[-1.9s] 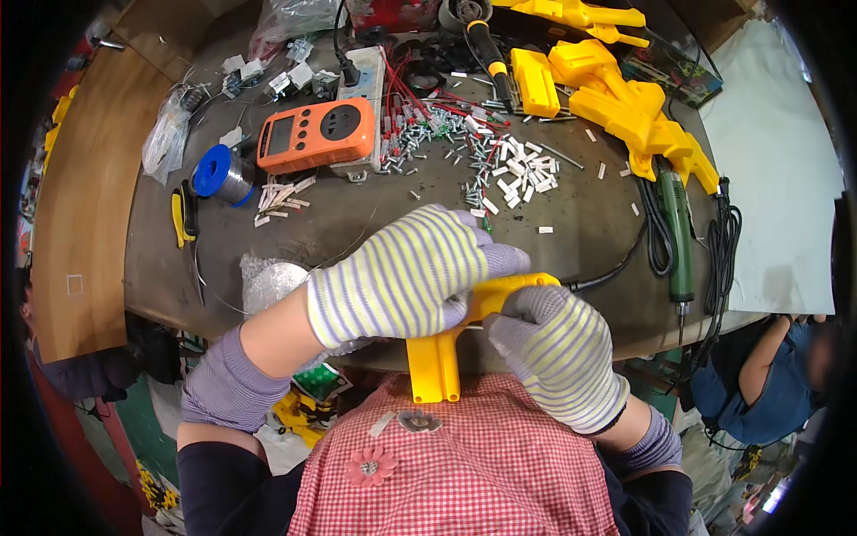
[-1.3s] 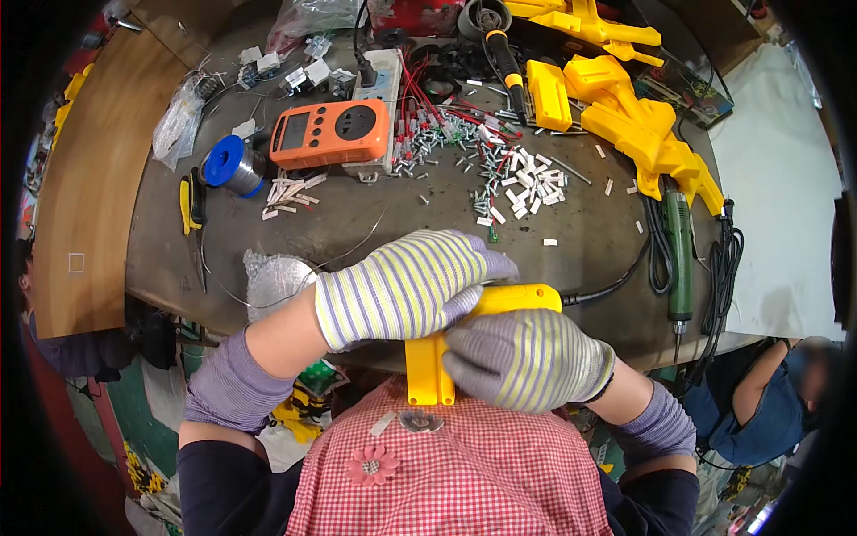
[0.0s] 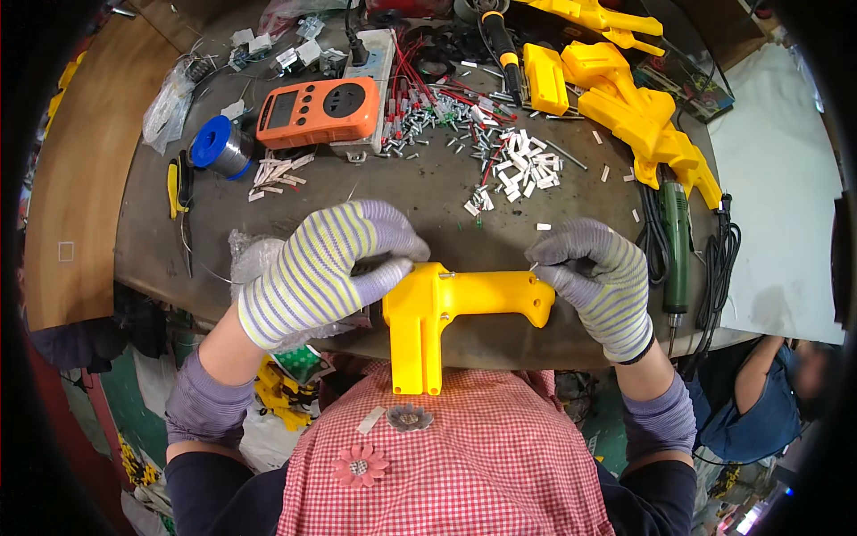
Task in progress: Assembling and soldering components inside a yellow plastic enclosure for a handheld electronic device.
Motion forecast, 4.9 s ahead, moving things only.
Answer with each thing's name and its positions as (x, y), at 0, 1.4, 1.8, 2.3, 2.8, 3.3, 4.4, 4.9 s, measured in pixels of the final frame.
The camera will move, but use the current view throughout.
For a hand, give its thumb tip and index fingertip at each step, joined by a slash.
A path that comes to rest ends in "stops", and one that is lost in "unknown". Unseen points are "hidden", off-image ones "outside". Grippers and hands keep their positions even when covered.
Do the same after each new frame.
yellow pipe welder with bubble-wrapped plate: (418, 297) (418, 297) (418, 297) (418, 297) (525, 288) (530, 294) (516, 294) (521, 289)
green electric screwdriver: (676, 249) (676, 249) (676, 249) (676, 249) (676, 249) (676, 249) (672, 230) (723, 267)
left hand: (403, 275)/(416, 255) (399, 393)/(398, 378) (401, 401)/(395, 379) (447, 330)/(459, 298) (505, 317)/(510, 266) (508, 316)/(501, 272) (504, 321)/(520, 269) (501, 314)/(503, 266)
right hand: (543, 276)/(542, 256) (462, 413)/(439, 402) (469, 421)/(438, 407) (562, 319)/(560, 305) (550, 323)/(542, 300) (554, 308)/(560, 279) (667, 272)/(688, 230) (764, 299)/(722, 170)

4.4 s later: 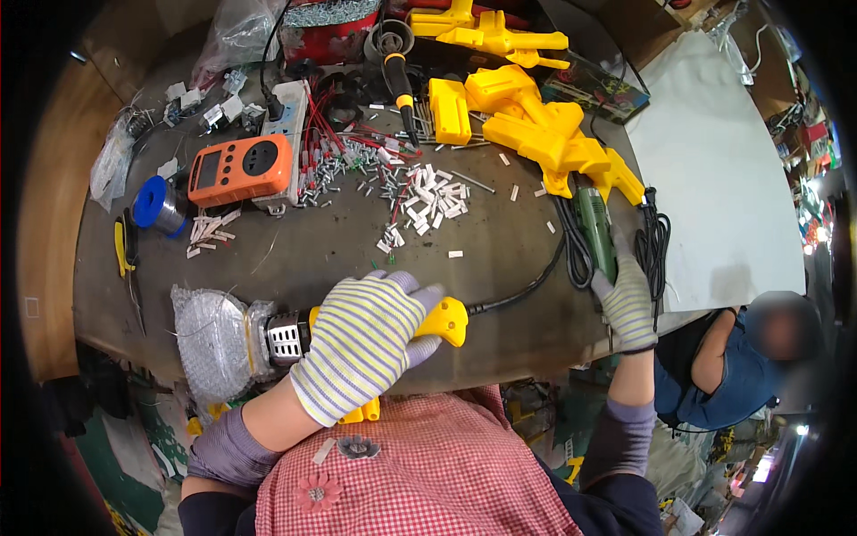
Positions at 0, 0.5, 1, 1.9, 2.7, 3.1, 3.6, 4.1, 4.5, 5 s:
yellow pipe welder with bubble-wrapped plate: (442, 319) (448, 313) (453, 314) (459, 318) (354, 269) (361, 268) (357, 272) (354, 271) (417, 296) (361, 316)
green electric screwdriver: (597, 234) (627, 263) (597, 332) (574, 296) (504, 463) (344, 524) (423, 474) (472, 483) (547, 339) (531, 283)
left hand: (431, 346)/(440, 295) (430, 339)/(426, 294) (432, 339)/(423, 306) (434, 338)/(421, 310) (438, 264)/(422, 251) (445, 271)/(431, 255) (447, 272)/(424, 258) (445, 272)/(420, 256) (402, 305)/(391, 255) (317, 371)/(296, 286)
right hand: (598, 274)/(615, 231) (685, 282)/(620, 170) (567, 426)/(534, 306) (552, 346)/(520, 247) (442, 478)/(393, 409) (360, 498)/(322, 441) (448, 501)/(466, 324) (419, 465)/(406, 400) (721, 298)/(652, 192) (616, 244)/(574, 234)

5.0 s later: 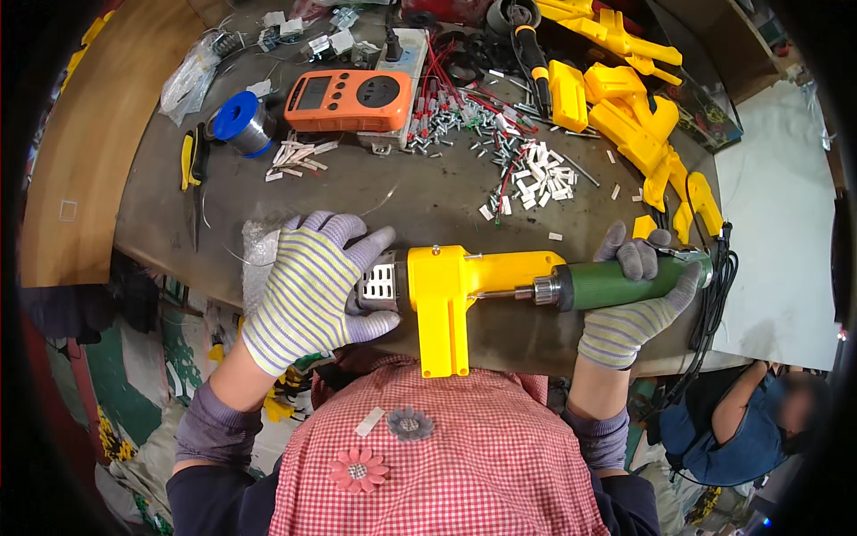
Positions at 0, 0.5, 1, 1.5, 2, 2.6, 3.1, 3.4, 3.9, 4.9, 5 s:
yellow pipe welder with bubble-wrapped plate: (439, 279) (452, 284) (454, 288) (444, 306) (446, 310) (464, 318) (470, 316) (468, 305) (477, 298) (414, 278) (416, 278)
green electric screwdriver: (619, 283) (608, 292) (603, 296) (633, 279) (608, 268) (612, 266) (607, 261) (615, 229) (551, 170) (700, 187) (701, 206)
left hand: (382, 327)/(382, 234) (395, 327)/(398, 244) (402, 324)/(398, 243) (400, 345)/(400, 258) (396, 343)/(396, 257) (397, 348)/(401, 259) (402, 341)/(400, 260) (406, 336)/(408, 253) (408, 326)/(421, 253) (393, 336)/(406, 247) (417, 331)/(426, 235)
right hand: (698, 265)/(665, 245) (691, 278)/(656, 260) (694, 279)/(657, 263) (723, 264)/(693, 233) (698, 242)/(659, 219) (685, 236)/(656, 221) (663, 231)/(651, 214) (659, 212)/(629, 181) (420, 291)/(387, 174) (694, 221)/(714, 164) (693, 223)/(714, 203)

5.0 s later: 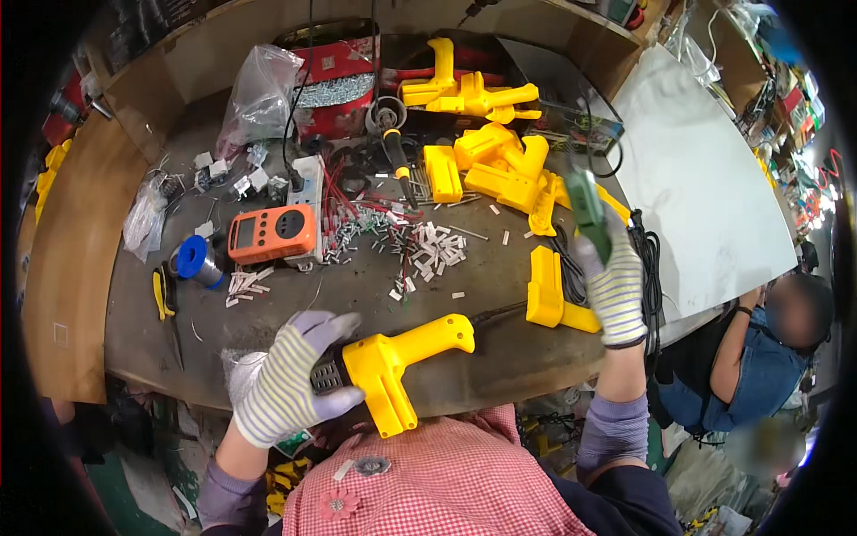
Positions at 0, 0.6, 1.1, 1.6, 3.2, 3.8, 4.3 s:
yellow pipe welder with bubble-wrapped plate: (374, 363) (366, 403) (195, 433) (224, 505) hidden hidden hidden
green electric screwdriver: (588, 214) (614, 246) (618, 270) stops
yellow plastic housing half: (552, 297) (586, 263) (496, 219) hidden (494, 220) stops
bubble-wrapped heating plate with white wires: (146, 214) (146, 214) (146, 214) (146, 214) (166, 192) (370, 383) (344, 368)
black plastic collar: hidden hidden hidden hidden (495, 339) (474, 336) (472, 339)
left hand: (363, 398)/(351, 325) (434, 366)/(466, 287) (197, 436)/(139, 332) unknown
right hand: (580, 234)/(602, 205) (596, 291)/(606, 257) (510, 251)/(507, 212) (447, 131)/(443, 117) (485, 360)/(499, 305) (473, 356)/(473, 303) (472, 358)/(470, 307)

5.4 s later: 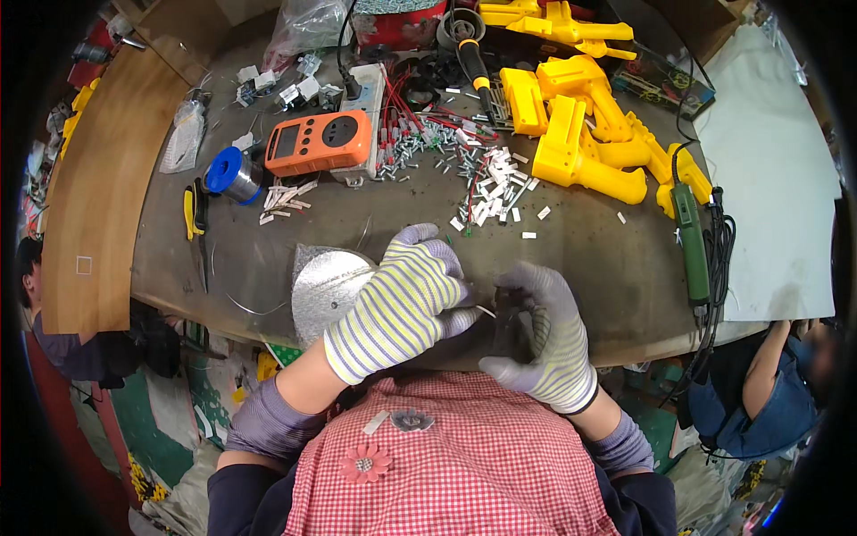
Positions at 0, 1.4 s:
black plastic collar: (510, 322) (466, 305)
left hand: (465, 322)/(460, 306) (452, 349)/(460, 260)
right hand: (487, 359)/(516, 267) (469, 311)/(479, 291)

